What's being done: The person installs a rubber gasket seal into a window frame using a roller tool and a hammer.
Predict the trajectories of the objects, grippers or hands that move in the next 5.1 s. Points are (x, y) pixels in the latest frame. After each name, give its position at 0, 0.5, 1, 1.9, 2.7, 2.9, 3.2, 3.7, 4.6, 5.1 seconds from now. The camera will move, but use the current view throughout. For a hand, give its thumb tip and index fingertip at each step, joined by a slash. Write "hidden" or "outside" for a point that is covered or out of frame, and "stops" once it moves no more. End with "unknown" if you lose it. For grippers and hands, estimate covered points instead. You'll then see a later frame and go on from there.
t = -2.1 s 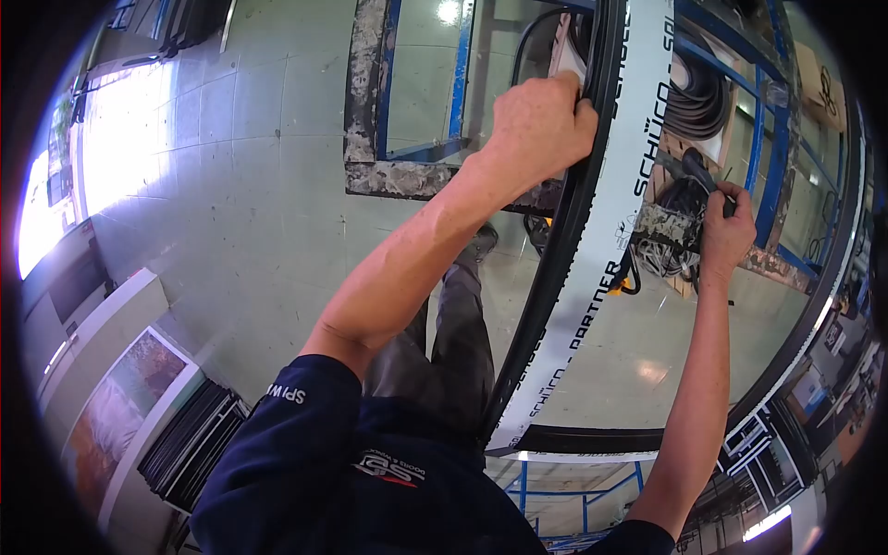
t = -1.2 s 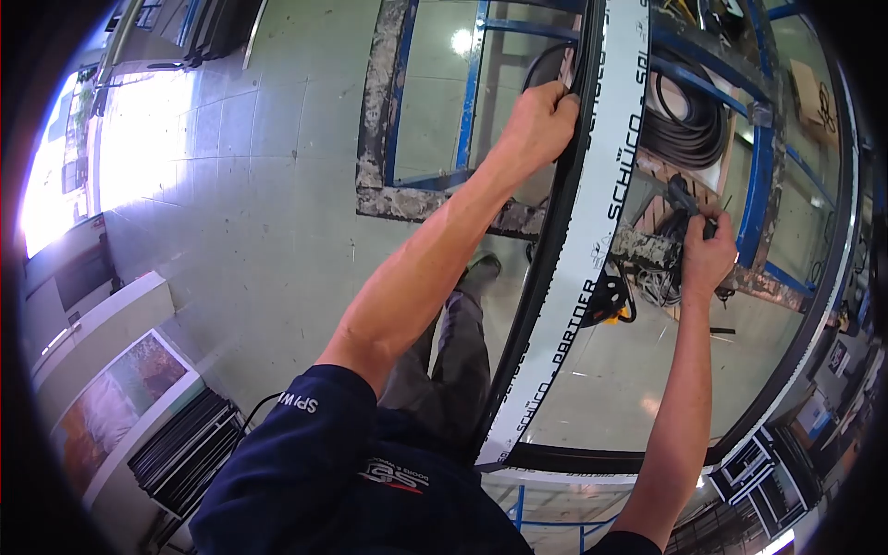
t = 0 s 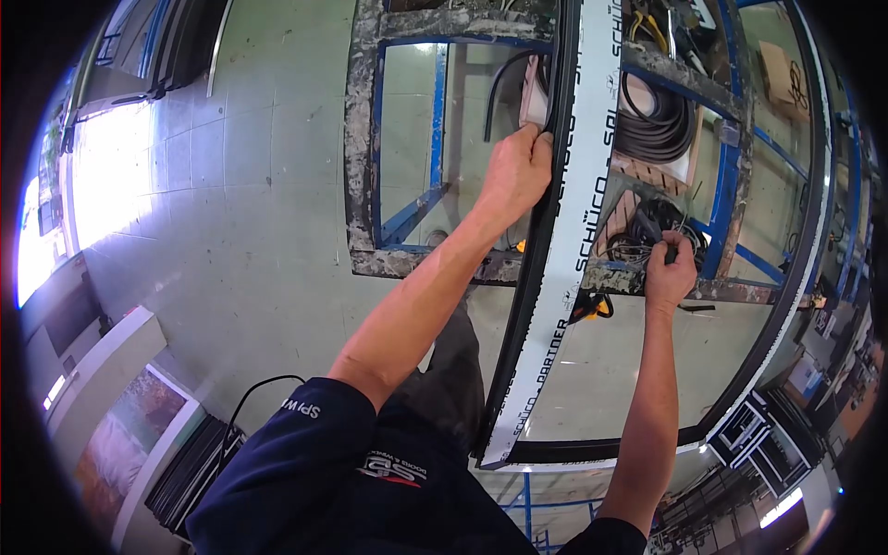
left hand: (545, 136)/(538, 151) (541, 151)/(546, 154) (543, 157)/(550, 153) (540, 166)/(536, 173) (541, 160)/(538, 169) (543, 161)/(535, 173) (542, 157)/(536, 165) (542, 160)/(531, 174) (543, 144)/(533, 159) (546, 128)/(538, 139)

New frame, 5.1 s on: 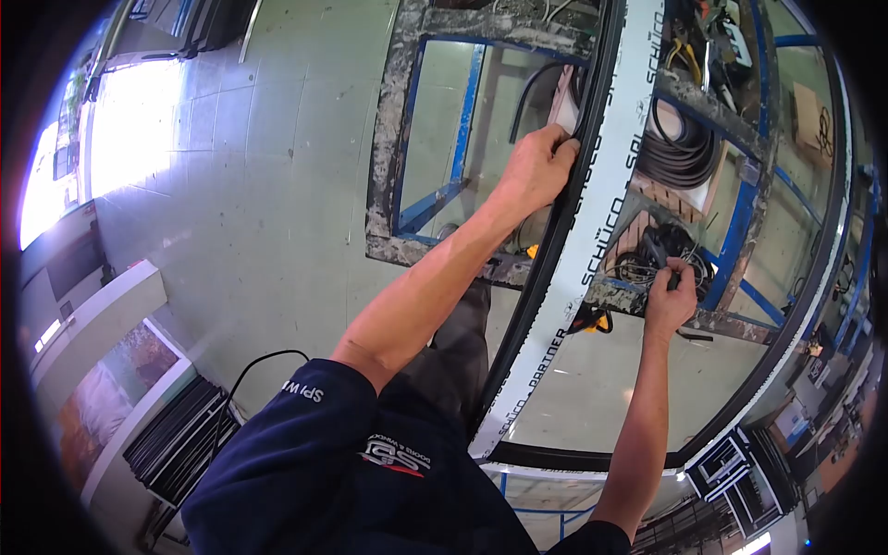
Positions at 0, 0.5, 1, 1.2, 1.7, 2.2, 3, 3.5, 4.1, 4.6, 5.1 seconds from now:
dark gray roller tool: (662, 258) (661, 258) (660, 258) (662, 257) (661, 259) (662, 259) (665, 262) (666, 264) (666, 262) (666, 270) (669, 278)
left hand: (572, 143)/(564, 153) (578, 130)/(566, 136) (578, 120)/(566, 129) (578, 117)/(569, 130) (579, 125)/(572, 139) (579, 128)/(575, 143) (577, 143)/(570, 154) (574, 140)/(575, 157) (577, 134)/(576, 151) (581, 151)/(579, 152) (579, 131)/(580, 135)

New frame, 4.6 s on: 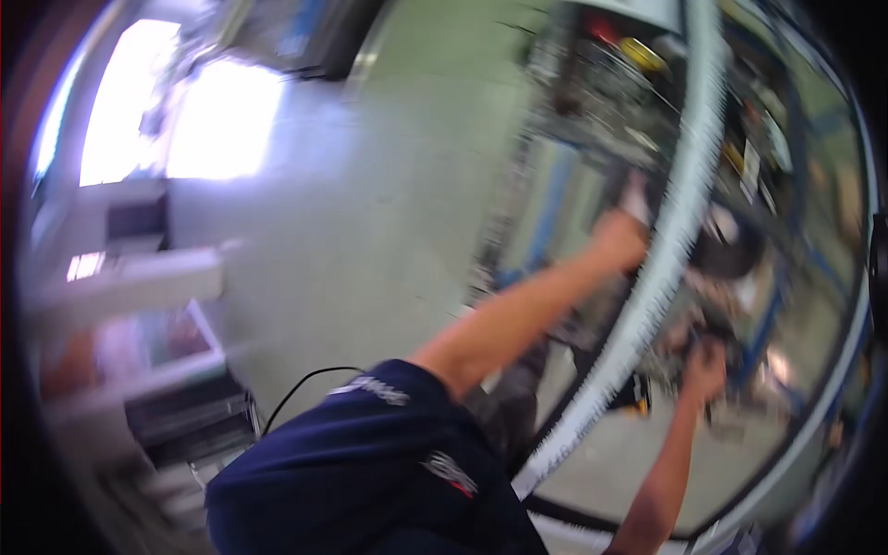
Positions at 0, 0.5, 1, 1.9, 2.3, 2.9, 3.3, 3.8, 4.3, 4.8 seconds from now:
dark gray roller tool: (701, 345) (702, 353) (716, 329) (644, 202) (639, 215) (631, 238) (634, 231) (619, 264) (621, 299) (624, 296)
left hand: (642, 241)/(640, 242) (642, 225)/(642, 228) (643, 226)/(641, 240) (636, 229)/(634, 235) (634, 231)/(636, 233) (629, 251)/(622, 254) (629, 259)/(623, 260) (613, 288)/(602, 288) (624, 263)/(617, 262) (628, 249)/(619, 261)
right hand: (701, 346)/(708, 341) (705, 340)/(709, 339) (743, 352)/(744, 350) (658, 194)/(669, 198) (639, 217)/(651, 219) (632, 245)/(639, 246) (635, 235)/(642, 234) (621, 271)/(629, 269) (619, 321)/(632, 312) (615, 316)/(633, 301)

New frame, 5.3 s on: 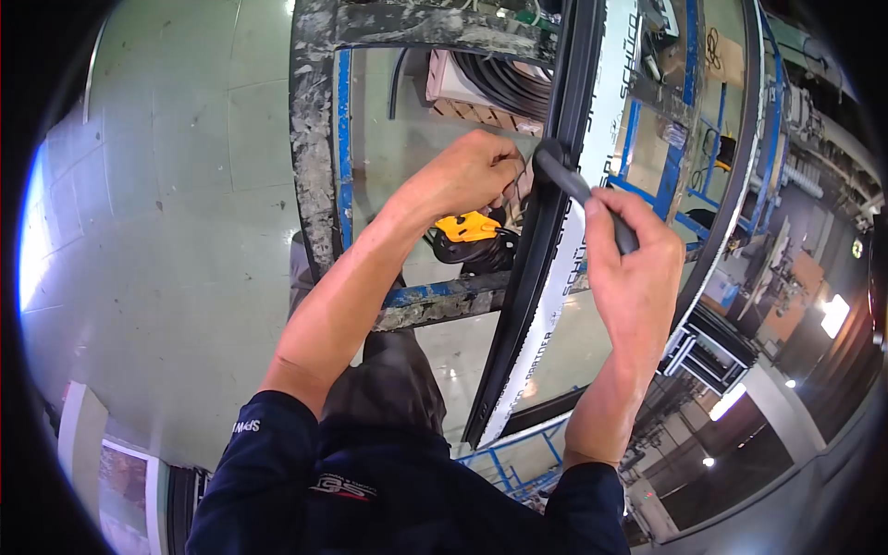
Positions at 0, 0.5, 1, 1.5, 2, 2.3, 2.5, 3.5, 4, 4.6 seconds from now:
dark gray roller tool: (584, 193) (570, 220) (572, 212) (557, 263) (572, 203) (570, 219) (568, 238) (586, 341) (615, 205) (612, 204)
left hand: (520, 165)/(515, 183) (502, 137)/(500, 140) (504, 153)/(499, 151) (502, 148)/(496, 145) (500, 145)/(494, 142) (501, 146)/(494, 143) (500, 145)/(493, 141) (540, 210)/(534, 191) (529, 199)/(524, 196) (530, 198)/(526, 207)
right hand: (596, 208)/(601, 205) (585, 228)/(589, 225) (584, 223)/(586, 218) (568, 268)/(570, 264) (578, 222)/(581, 218) (579, 235)/(581, 232) (575, 251)/(578, 244) (613, 369)/(613, 353) (618, 223)/(622, 209) (616, 219)/(620, 208)

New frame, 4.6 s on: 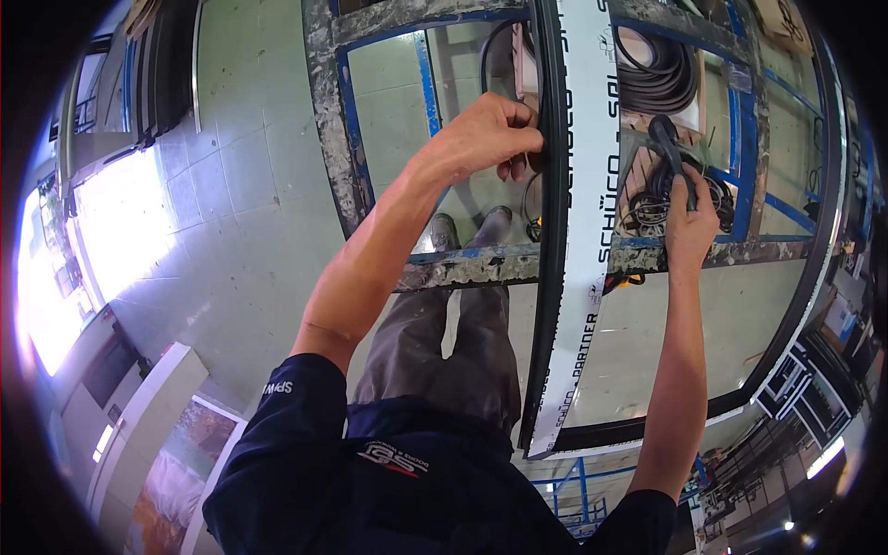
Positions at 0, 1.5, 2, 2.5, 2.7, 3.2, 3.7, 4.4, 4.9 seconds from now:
left hand: (537, 143)/(537, 154) (546, 135)/(549, 141) (544, 133)/(546, 137) (549, 130)/(545, 136) (545, 131)/(544, 138) (544, 128)/(545, 138) (547, 125)/(550, 131) (546, 121)/(546, 129) (539, 110)/(542, 118)

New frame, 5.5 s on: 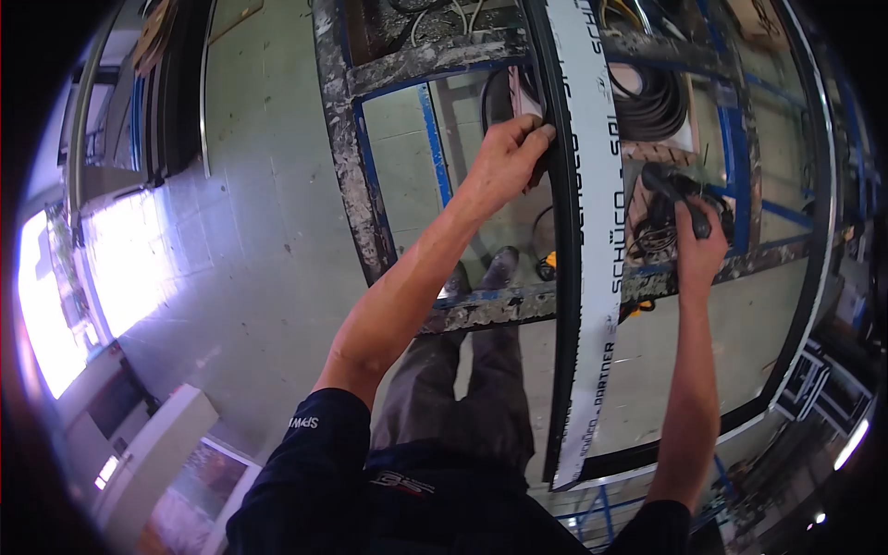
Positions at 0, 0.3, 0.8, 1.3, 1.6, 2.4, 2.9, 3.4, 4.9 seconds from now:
dark gray roller tool: (676, 198) (692, 204) (530, 90) (501, 112) (497, 122) (505, 127) (512, 214) (516, 192) (585, 292)
left hand: (550, 129)/(549, 152) (544, 117)/(558, 145) (532, 132)/(541, 140) (544, 160)/(537, 171) (545, 162)/(541, 175) (553, 196)/(547, 210) (555, 241)/(545, 248) (553, 255)/(541, 263) (511, 164)/(519, 180)
right hand: (684, 205)/(691, 200) (773, 228)/(744, 217) (515, 47)/(549, 65) (534, 51)/(532, 83) (545, 73)/(536, 117) (537, 53)/(536, 110) (556, 172)/(553, 214) (560, 151)/(553, 191) (561, 242)/(559, 274)

